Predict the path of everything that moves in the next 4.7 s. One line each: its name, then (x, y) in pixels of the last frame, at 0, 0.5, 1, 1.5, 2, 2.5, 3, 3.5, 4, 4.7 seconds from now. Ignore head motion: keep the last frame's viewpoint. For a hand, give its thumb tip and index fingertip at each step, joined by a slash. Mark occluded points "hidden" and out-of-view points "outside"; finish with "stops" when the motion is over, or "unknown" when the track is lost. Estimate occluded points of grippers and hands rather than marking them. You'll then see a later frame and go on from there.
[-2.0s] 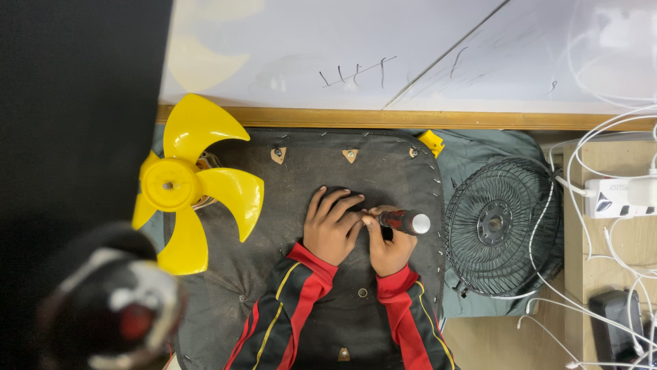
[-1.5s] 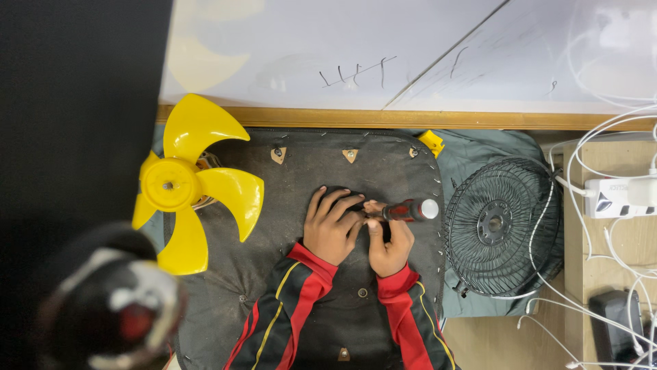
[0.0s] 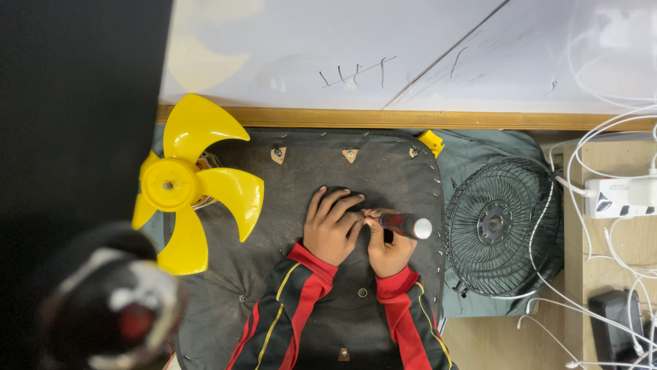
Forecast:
red and black screwdriver: (400, 223) (413, 254) (391, 213) (405, 217) (384, 212) (404, 215) (388, 214) (382, 204) (378, 192) (379, 187)
right hand: (369, 216)/(373, 212) (372, 221)/(369, 216) (366, 213)/(368, 208) (376, 213)/(373, 211) (364, 214)/(374, 209) (362, 211)/(372, 209) (362, 215)/(372, 210) (361, 211)/(374, 206) (357, 207)/(373, 208) (364, 209)/(371, 199)

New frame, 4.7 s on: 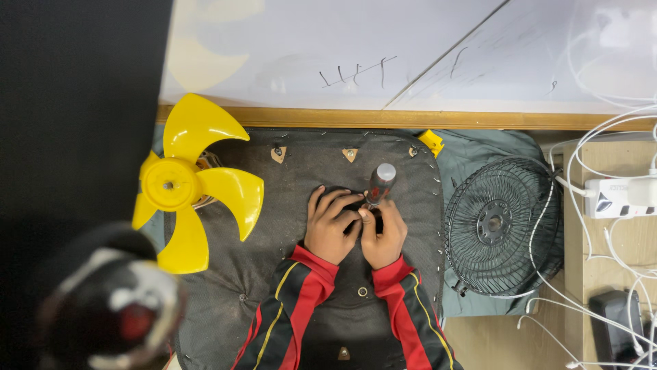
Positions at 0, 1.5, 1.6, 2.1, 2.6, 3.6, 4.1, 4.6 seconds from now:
red and black screwdriver: (379, 187) (411, 217) (417, 222) (410, 205) (439, 233) (431, 242) (433, 245) (453, 260)
left hand: (360, 218)/(358, 217) (317, 249)/(299, 215) (313, 247)/(286, 212) (314, 250)/(304, 223) (307, 244)/(305, 237) (311, 247)/(307, 242) (328, 257)/(322, 257) (322, 250)/(321, 249)
right hand: (363, 209)/(371, 200) (366, 215)/(384, 212) (369, 215)/(385, 207) (367, 217)/(385, 212) (383, 232)/(395, 230) (380, 248)/(391, 244) (381, 250)/(394, 245) (397, 247)/(412, 245)

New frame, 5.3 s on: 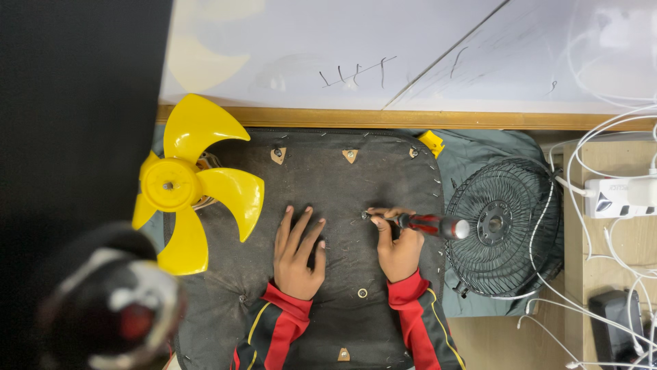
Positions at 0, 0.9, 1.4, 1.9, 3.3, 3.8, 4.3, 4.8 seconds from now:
red and black screwdriver: (421, 223) (408, 212) (395, 209) (394, 213) (409, 210) (403, 219) (384, 210) (402, 217)
left hand: (320, 242)/(323, 221) (340, 247)/(330, 217) stops
right hand: (377, 216)/(387, 216) (365, 213)/(375, 210) (370, 219)/(370, 211) (368, 215)/(362, 210) (374, 216)/(373, 211) (372, 216)/(369, 209) (363, 214)/(371, 207) (365, 217)/(373, 210)

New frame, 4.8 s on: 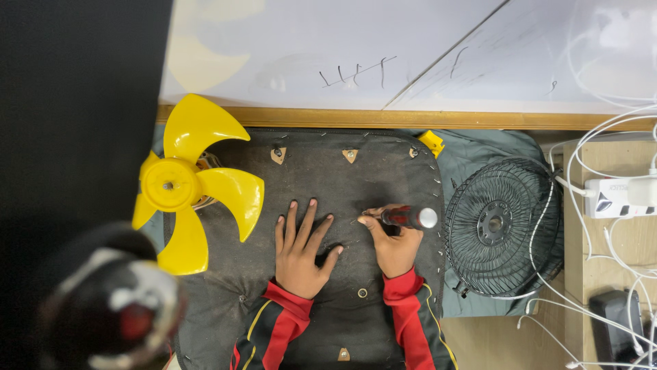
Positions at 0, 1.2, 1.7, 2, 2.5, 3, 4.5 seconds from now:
red and black screwdriver: (401, 217) (352, 240) (396, 228) (405, 230) (403, 215) (413, 212) (299, 171)
left hand: (340, 247)/(330, 218) (337, 248)/(329, 218) (340, 247)/(329, 219) (340, 247)/(329, 219) (339, 248)/(328, 220) (339, 247)/(328, 220) (301, 232)/(256, 201)
right hand: (364, 217)/(372, 210) (365, 219)/(362, 214) (370, 221)/(367, 212) (368, 220)/(374, 214) (370, 224)/(373, 210) (369, 218)/(371, 209) (329, 207)/(332, 196)

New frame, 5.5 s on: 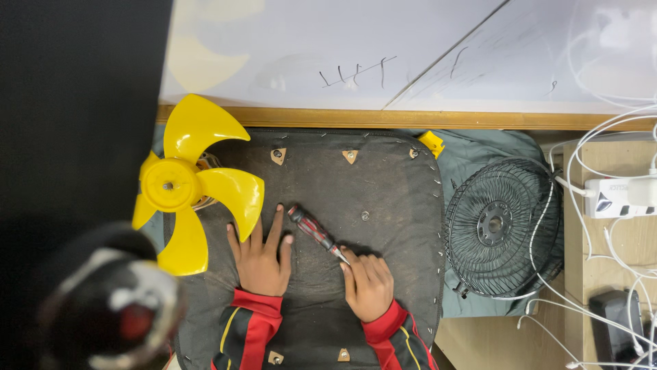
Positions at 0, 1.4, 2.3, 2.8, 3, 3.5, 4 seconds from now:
red and black screwdriver: (317, 232) (423, 295) (427, 333) (406, 341) (399, 337) (401, 325) (400, 315)
left hand: (291, 235)/(279, 207) (358, 305)/(359, 281) (361, 298)/(357, 295) (360, 297)/(355, 297) (360, 294)/(357, 291) stops
right hand: (344, 261)/(344, 248) (384, 297)/(388, 294) (381, 304)/(388, 304) (370, 306)/(375, 308) (372, 299)/(372, 304) (372, 305)/(377, 300) (366, 304)/(367, 299)

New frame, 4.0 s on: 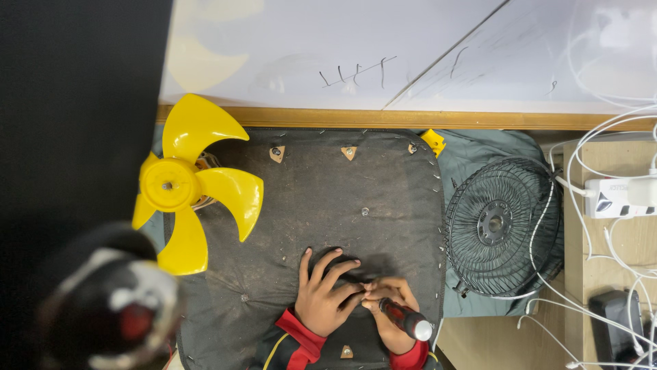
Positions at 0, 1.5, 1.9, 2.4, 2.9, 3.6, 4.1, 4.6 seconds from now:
red and black screwdriver: (399, 314) (387, 326) (392, 330) (397, 328) (386, 323) (354, 345) (388, 318) (407, 314)
right hand: (366, 303)/(366, 298) (363, 303)/(366, 294) (359, 306)/(367, 300) (364, 304)/(368, 297) (362, 302)/(368, 293) (346, 309)/(359, 308) (361, 304)/(363, 298) (381, 302)/(379, 294)

